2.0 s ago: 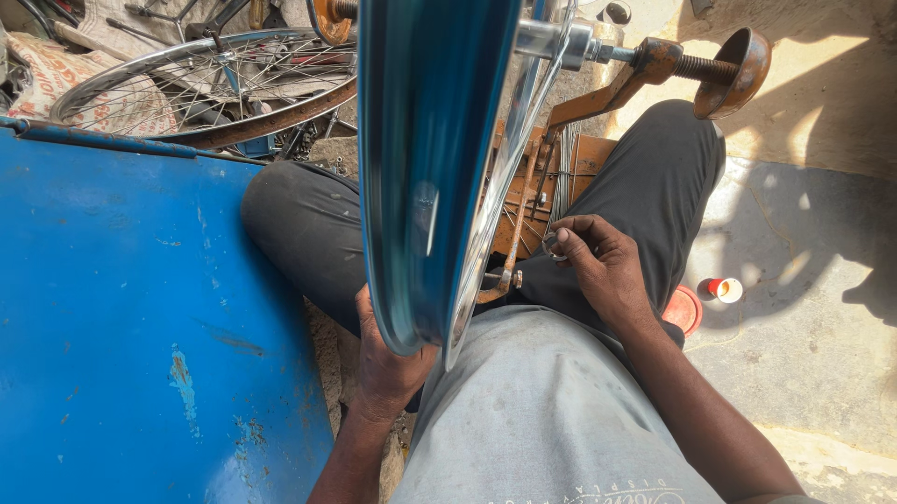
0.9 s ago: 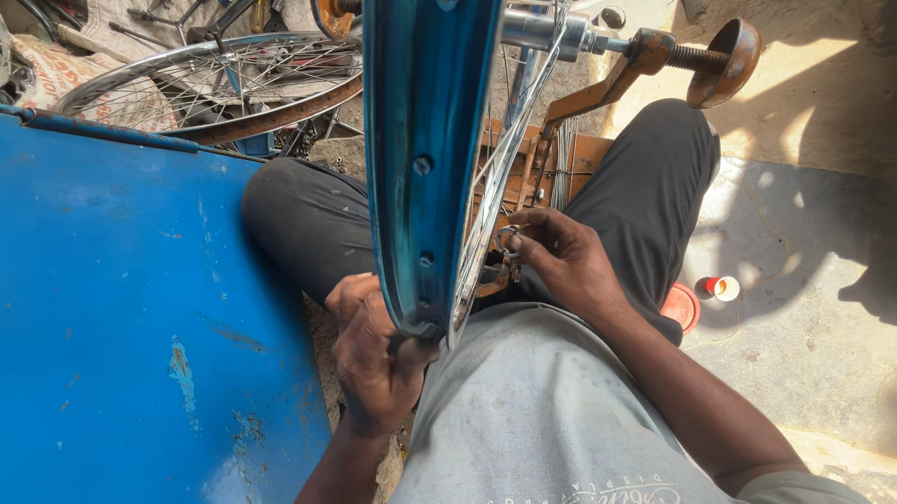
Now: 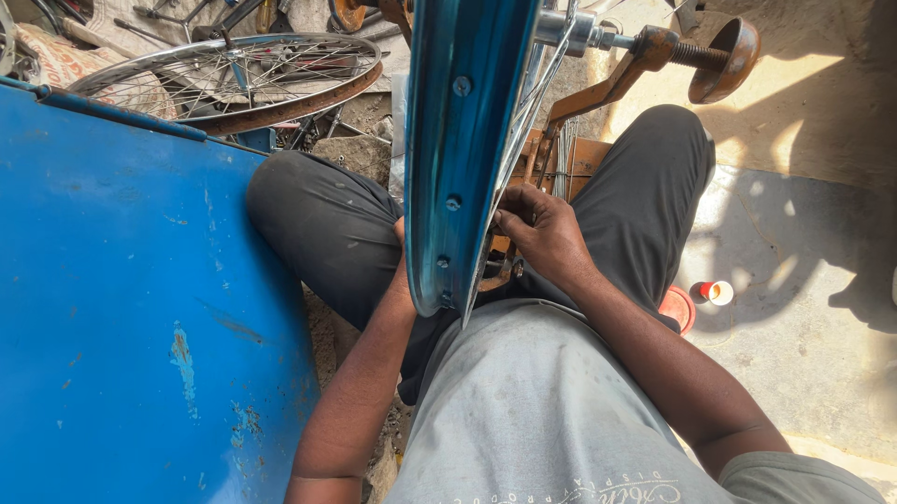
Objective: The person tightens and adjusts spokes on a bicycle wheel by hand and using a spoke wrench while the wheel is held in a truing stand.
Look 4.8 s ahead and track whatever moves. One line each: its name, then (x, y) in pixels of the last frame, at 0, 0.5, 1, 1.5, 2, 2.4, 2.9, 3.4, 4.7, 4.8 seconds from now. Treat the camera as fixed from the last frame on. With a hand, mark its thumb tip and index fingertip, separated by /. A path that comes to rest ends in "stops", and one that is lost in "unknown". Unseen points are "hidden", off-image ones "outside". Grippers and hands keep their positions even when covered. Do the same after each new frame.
blue-rimmed bicycle wheel: (465, 147) (459, 147) (448, 147) (452, 147) (446, 147) (469, 146) (455, 145) (467, 142) (472, 148) (477, 149)
small round metal spoke wrench: (496, 220) (494, 220) (495, 218) (493, 225) (492, 225) (516, 196) (499, 212) (494, 227) hidden hidden
left hand: (448, 220)/(462, 203) (452, 221)/(464, 202) (457, 222)/(467, 203) (457, 226)/(465, 205) (463, 230)/(471, 211) (469, 235)/(471, 217) (471, 246)/(463, 232) (481, 275)/(480, 236) (472, 276)/(454, 232) (473, 278)/(453, 233)
right hand: (501, 216)/(496, 206) (500, 215)/(495, 207) (491, 223)/(499, 213) (488, 239)/(497, 222) (486, 228)/(481, 222) (520, 195)/(524, 183) (499, 213)/(497, 197) (492, 226)/(486, 219) (504, 195)/(497, 186) (501, 196)/(495, 188)

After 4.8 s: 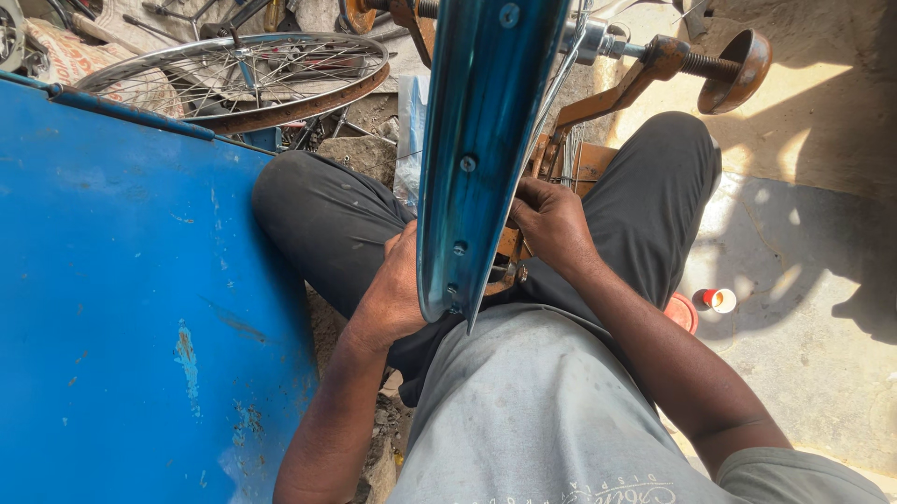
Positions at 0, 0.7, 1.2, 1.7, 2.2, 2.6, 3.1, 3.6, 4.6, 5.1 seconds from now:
blue-rimmed bicycle wheel: (482, 151) (481, 152) (479, 151) (485, 155) (477, 145) (474, 150) (442, 144) (444, 143) (469, 133) (456, 144)
small round metal spoke wrench: hidden hidden hidden hidden (531, 188) (582, 200) (565, 234) (544, 264) (555, 249) (517, 222)
left hand: (476, 281)/(456, 235) (477, 275)/(465, 241) (479, 277)/(462, 243) (482, 276)/(467, 239) (419, 322)/(421, 280) (432, 308)/(427, 307) (435, 318)/(431, 305) (443, 308)/(438, 282) (461, 350)/(410, 282) (422, 286)/(418, 237)
right hand: (505, 198)/(499, 190) (481, 216)/(481, 209) (496, 209)/(497, 197) (488, 219)/(488, 216) (530, 184)/(530, 180) (583, 192)/(583, 190) (568, 229)/(565, 234) (544, 262)/(543, 260) (556, 250)/(553, 247) (528, 227)/(521, 208)

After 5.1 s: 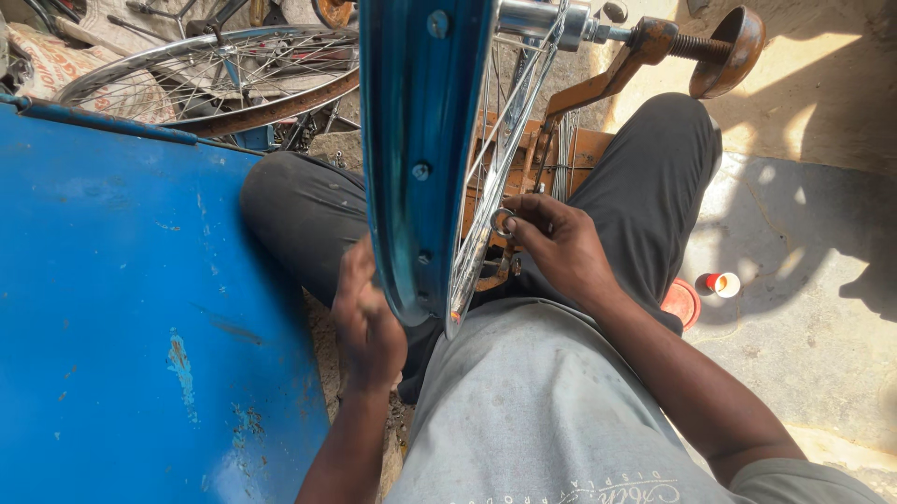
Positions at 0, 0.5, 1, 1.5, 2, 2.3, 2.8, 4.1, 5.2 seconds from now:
blue-rimmed bicycle wheel: (429, 147) (434, 151) (444, 151) (441, 151) (439, 154) (452, 154) (439, 151) (447, 152) (435, 153)
small round metal spoke wrench: (502, 221) (489, 212) (488, 226) (489, 215) (487, 214) (500, 201) (478, 234) (506, 207) (485, 215)
left hand: (398, 294)/(397, 242) (444, 237)/(453, 214) (437, 227)/(451, 213) (430, 244)/(440, 231) (454, 271)/(439, 224) (456, 274)/(444, 222) (453, 249)/(446, 227) (454, 273)/(445, 246) (439, 217)/(457, 204)
right hand: (513, 226)/(506, 206) (477, 214)/(490, 202) (482, 233)/(487, 217) (477, 222)/(464, 217) (486, 218)/(475, 207) (495, 204)/(491, 193) (478, 231)/(478, 219) (511, 205)/(511, 189) (473, 221)/(473, 210)

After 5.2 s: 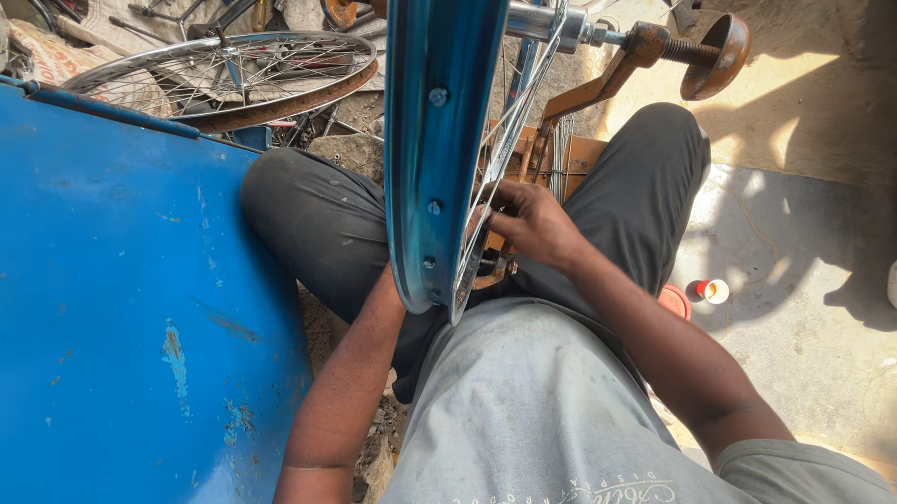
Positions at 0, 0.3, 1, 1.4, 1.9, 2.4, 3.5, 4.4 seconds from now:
blue-rimmed bicycle wheel: (443, 147) (454, 145) (445, 146) (451, 147) (456, 148) (449, 145) (462, 143) (455, 135)
small round metal spoke wrench: (491, 210) (494, 198) (495, 205) (497, 212) (500, 195) (493, 223) (555, 189) (551, 211)
left hand: (445, 211)/(462, 199) (449, 211)/(457, 197) (461, 261)/(446, 222) (462, 262)/(445, 223) (461, 265)/(446, 231) (463, 261)/(447, 222) (431, 305)/(421, 301) (451, 296)/(439, 285)
right hand: (479, 215)/(478, 205) (494, 205)/(490, 192) (492, 206)/(490, 193) (484, 219)/(472, 202) (490, 202)/(481, 186) (480, 224)/(480, 206) (563, 183)/(559, 173) (561, 202)/(553, 195)

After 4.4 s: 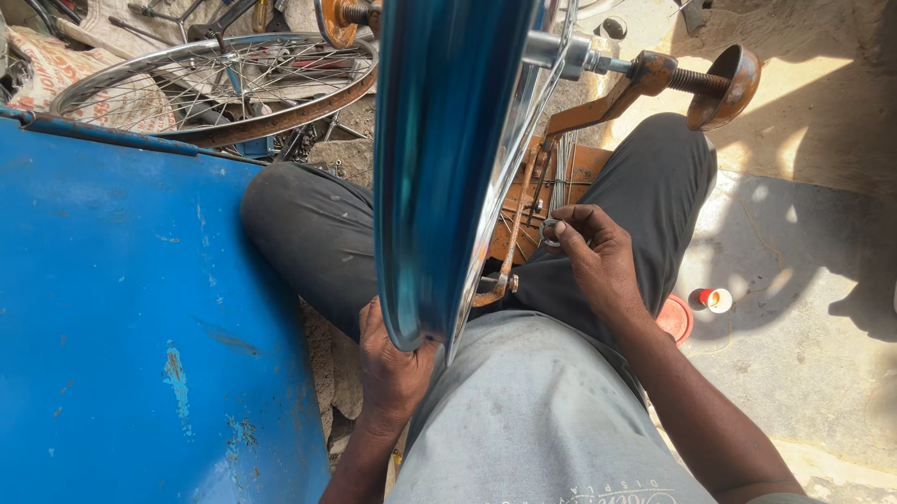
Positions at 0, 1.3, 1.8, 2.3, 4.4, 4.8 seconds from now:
blue-rimmed bicycle wheel: (451, 157) (453, 166) (445, 168) (451, 163) (466, 166) (455, 175)
small round metal spoke wrench: (551, 232) (530, 240) (502, 225) (496, 241) (496, 249) (486, 268)
left hand: (446, 323)/(434, 312) (451, 350)/(431, 319) (438, 280)/(421, 250) (428, 232)/(452, 225) (462, 252)/(459, 226) (457, 287)/(432, 251)
right hand: (561, 224)/(553, 216) (540, 237)/(533, 223) (503, 226)/(500, 209) (485, 248)/(487, 220) (488, 255)/(489, 239) (494, 256)/(492, 248)

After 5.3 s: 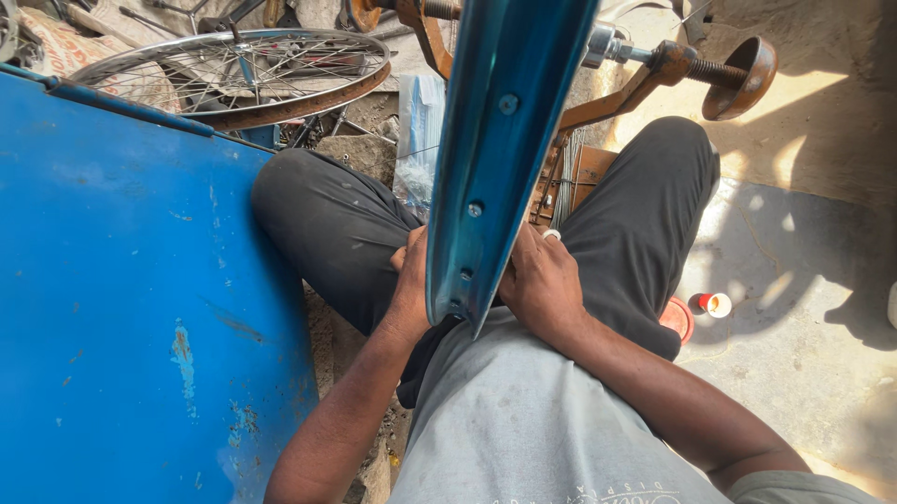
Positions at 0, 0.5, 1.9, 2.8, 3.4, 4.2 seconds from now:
blue-rimmed bicycle wheel: (499, 154) (522, 147) (502, 154) (510, 150) (525, 153) (548, 157)
small round metal spoke wrench: hidden hidden (553, 224) (553, 271) (552, 272) hidden
left hand: (474, 264)/(455, 223) (488, 270)/(472, 229) (373, 293)/(432, 149) (424, 238)/(424, 222) (439, 238)/(438, 213) (436, 238)/(429, 214)
right hand: (505, 253)/(510, 246) (500, 264)/(507, 246) (558, 215)/(556, 213) (553, 259)/(546, 259) (549, 263)/(543, 259) (549, 274)/(548, 279)

